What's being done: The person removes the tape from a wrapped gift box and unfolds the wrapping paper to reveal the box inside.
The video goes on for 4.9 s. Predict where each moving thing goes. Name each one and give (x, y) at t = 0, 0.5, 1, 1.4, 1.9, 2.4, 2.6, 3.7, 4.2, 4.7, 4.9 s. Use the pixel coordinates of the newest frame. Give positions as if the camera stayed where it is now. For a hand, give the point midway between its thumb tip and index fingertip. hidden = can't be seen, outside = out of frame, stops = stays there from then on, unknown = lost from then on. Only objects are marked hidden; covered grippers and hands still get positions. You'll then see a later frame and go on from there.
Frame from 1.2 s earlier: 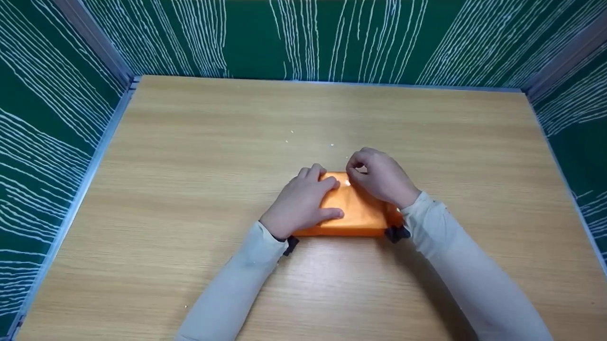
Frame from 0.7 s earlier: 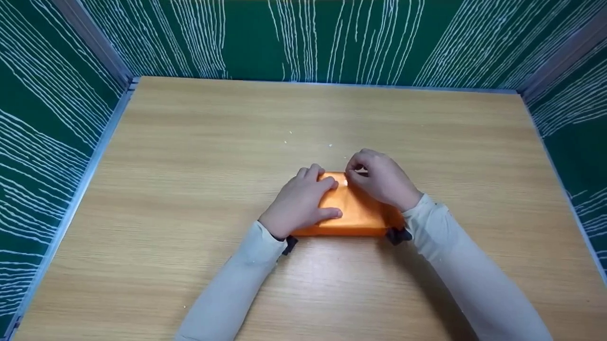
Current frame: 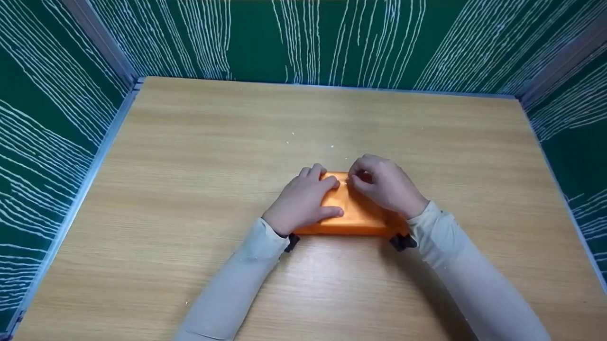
strip of clear tape: (348, 178) (350, 177) (361, 178) stops
left hand: (353, 197) (352, 198) (353, 194) (351, 191) (350, 189) (351, 188) (349, 183) (326, 189) (316, 239) (332, 210) (327, 198)
right hand: (361, 178) (363, 184) (382, 189) (383, 194) (381, 192) (381, 191) (382, 191) (386, 185) (385, 185) (383, 180) (389, 184)

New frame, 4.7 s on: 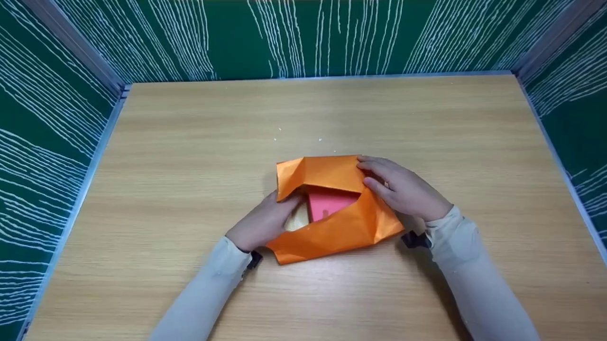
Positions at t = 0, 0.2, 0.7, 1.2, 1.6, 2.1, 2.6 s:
orange wrapping paper with pale yellow inside: (336, 210) (335, 209) (335, 187) (340, 209) stops
left hand: (321, 205) (316, 193) (313, 160) (313, 207) (313, 229) (316, 224) (322, 216)
right hand: (371, 171) (375, 175) (386, 178) (385, 176) (396, 208) (397, 219) (391, 215)

